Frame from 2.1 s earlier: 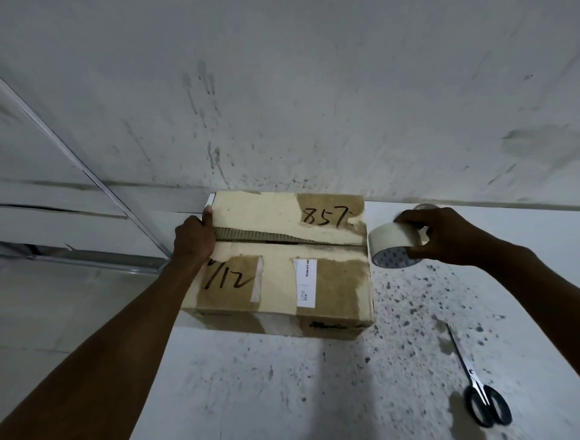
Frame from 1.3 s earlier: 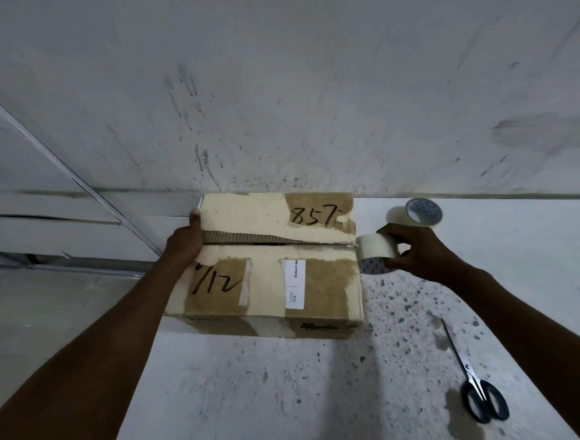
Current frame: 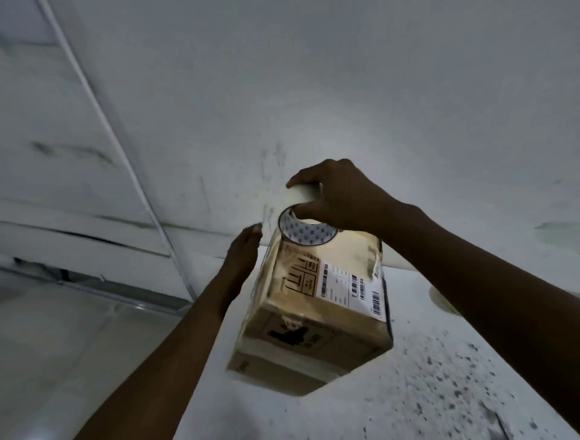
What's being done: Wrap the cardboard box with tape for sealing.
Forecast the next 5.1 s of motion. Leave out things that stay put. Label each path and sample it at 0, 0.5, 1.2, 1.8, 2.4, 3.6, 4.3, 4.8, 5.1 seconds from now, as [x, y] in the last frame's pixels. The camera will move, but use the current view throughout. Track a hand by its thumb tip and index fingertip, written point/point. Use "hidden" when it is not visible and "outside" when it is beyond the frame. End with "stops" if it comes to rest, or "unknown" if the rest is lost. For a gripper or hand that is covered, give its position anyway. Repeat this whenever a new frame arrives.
cardboard box: [313, 308] [266, 310] [274, 299] [272, 298] [274, 294] [313, 299] [342, 324] [319, 343] [319, 340]
roll of clear tape: [306, 216] [244, 217] [306, 225] [306, 232] [375, 262] [397, 268] [324, 256] [261, 282] [256, 283]
left hand: [261, 227]/[264, 226] [245, 217]/[251, 211] [238, 216]/[245, 213] [250, 210]/[242, 200] [254, 212]/[245, 201] [270, 224]/[274, 254] [294, 234]/[302, 234] [246, 273]/[254, 275] [239, 274]/[253, 285]
right hand: [291, 209]/[287, 182] [247, 216]/[245, 185] [297, 227]/[293, 193] [288, 232]/[286, 200] [363, 259]/[354, 234] [383, 266]/[376, 237] [300, 256]/[301, 232] [233, 289]/[243, 266] [234, 288]/[241, 264]

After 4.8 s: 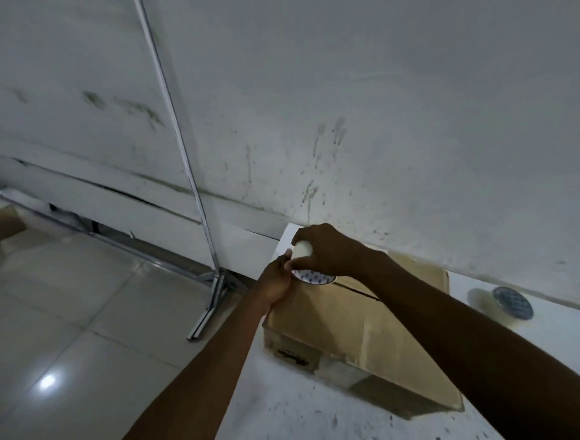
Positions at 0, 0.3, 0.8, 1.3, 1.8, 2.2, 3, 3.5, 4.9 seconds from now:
cardboard box: [361, 331] [361, 328] [361, 322] [356, 320] [360, 320] [358, 315] [359, 316] [360, 315] [365, 302]
roll of clear tape: [311, 263] [307, 263] [346, 276] [408, 291] [409, 296] [489, 331] [496, 335] [486, 352] [506, 321]
left hand: [293, 252]/[297, 255] [286, 252]/[295, 265] [287, 255]/[290, 266] [299, 244]/[287, 231] [315, 241]/[302, 225] [315, 245]/[302, 226] [317, 246]/[305, 226] [318, 245]/[305, 226] [320, 247]/[293, 263]
right hand: [284, 266]/[293, 244] [287, 265]/[292, 242] [335, 277]/[332, 249] [397, 297]/[390, 265] [400, 300]/[391, 268] [487, 339]/[471, 299] [502, 344]/[476, 300] [486, 358]/[471, 320] [515, 310]/[508, 299]

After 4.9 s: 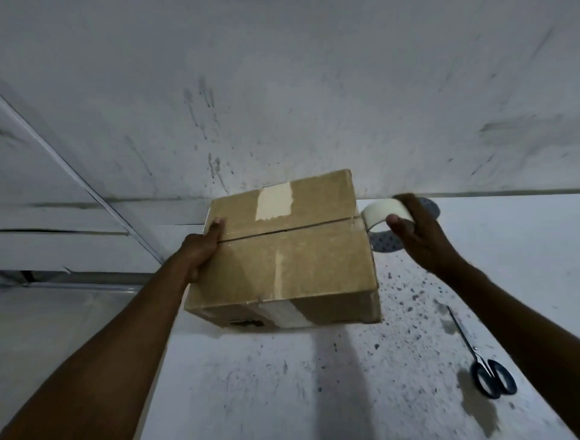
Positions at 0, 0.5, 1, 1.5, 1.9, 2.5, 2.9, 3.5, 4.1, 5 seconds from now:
cardboard box: [288, 252] [318, 236] [275, 244] [263, 240] [266, 236] [254, 235] [258, 234] [255, 232] [265, 241] [258, 277]
roll of clear tape: [387, 225] [348, 149] [227, 164] [221, 174] [306, 156] [285, 154] [304, 154] [330, 199] [324, 189] [178, 246]
left hand: [222, 215]/[211, 239] [238, 229]/[243, 247] [213, 131]/[225, 146] [210, 156]/[210, 140] [205, 165]/[199, 143] [203, 161]/[205, 138] [207, 158]/[203, 150] [208, 152]/[210, 172] [206, 157]/[217, 188] [193, 257]/[189, 254]
right hand: [386, 212]/[389, 204] [329, 133]/[335, 113] [207, 150]/[210, 124] [211, 171]/[201, 142] [299, 154]/[278, 127] [282, 147]/[283, 119] [299, 148]/[291, 118] [328, 181]/[323, 175] [323, 165]/[322, 153] [162, 252]/[171, 222]

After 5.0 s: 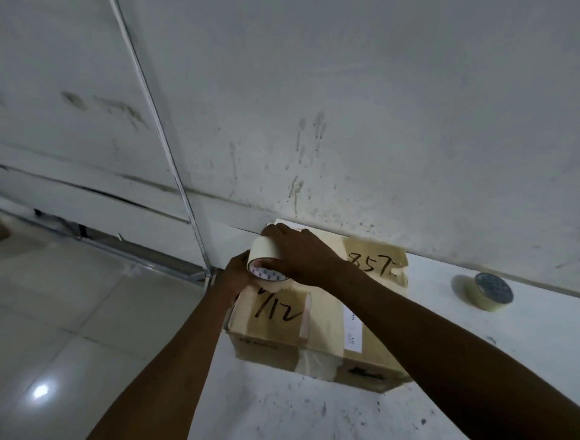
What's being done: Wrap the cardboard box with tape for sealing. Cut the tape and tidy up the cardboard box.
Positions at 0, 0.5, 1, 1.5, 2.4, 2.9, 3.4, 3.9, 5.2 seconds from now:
cardboard box: [319, 308] [321, 307] [334, 299] [333, 298] [328, 292] [334, 291] stops
roll of clear tape: [268, 259] [326, 266] [448, 301] [459, 306] [444, 319] [442, 320] [446, 318] [432, 318] [431, 320]
left hand: [266, 270]/[259, 265] [261, 240]/[262, 256] [277, 237]/[274, 255] [282, 236]/[276, 252] [284, 229]/[277, 242] [365, 257]/[352, 231] [438, 287]/[433, 260] [434, 293]/[429, 279] [531, 422]/[522, 432]
right hand: [256, 262]/[265, 235] [319, 266]/[317, 236] [447, 307]/[442, 277] [459, 311]/[455, 282] [444, 318]/[443, 296] [445, 320]/[440, 299] [446, 321]/[444, 297] [440, 324]/[447, 293] [526, 439]/[525, 430]

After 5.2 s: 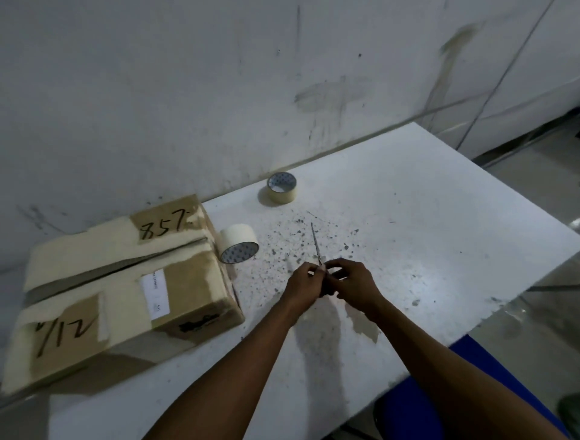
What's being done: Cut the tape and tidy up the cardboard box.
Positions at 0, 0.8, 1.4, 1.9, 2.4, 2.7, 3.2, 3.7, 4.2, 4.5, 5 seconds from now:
roll of clear tape: [237, 244] [237, 244] [242, 232] [244, 228] stops
black-handled scissors: [322, 265] [244, 264] [234, 262] [245, 279] [232, 275] [221, 270] [218, 263] [217, 254] [218, 254] [219, 255] [215, 251]
left hand: [320, 262]/[324, 271] [272, 266]/[267, 260] [265, 267]/[256, 255] [267, 273]/[266, 275] [242, 255]/[255, 266] [236, 247]/[240, 264] [236, 245]/[241, 261] [229, 236]/[236, 256] [233, 236]/[238, 257] [234, 241]/[237, 260] [230, 235]/[236, 262]
right hand: [324, 275]/[322, 269] [273, 251]/[267, 253] [253, 234]/[246, 215] [258, 230]/[246, 211] [259, 230]/[247, 209] [259, 228]/[245, 205] [260, 230]/[248, 209] [260, 229]/[248, 208] [259, 229]/[246, 211] stops

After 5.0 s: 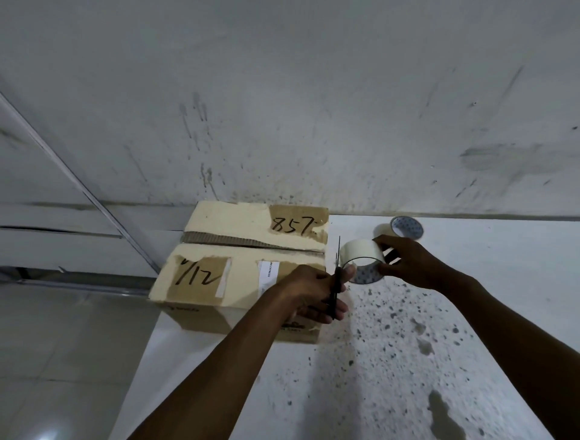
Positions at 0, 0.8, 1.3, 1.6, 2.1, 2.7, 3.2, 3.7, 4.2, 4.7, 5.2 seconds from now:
left hand: [356, 266]/[344, 290] [357, 266]/[345, 291] [357, 275]/[347, 293] [361, 271]/[347, 297] [358, 267]/[346, 292] [369, 265]/[350, 295] [360, 264]/[346, 290] [360, 262]/[344, 297] [366, 264]/[346, 303] [361, 264]/[342, 294] [366, 271]/[347, 301]

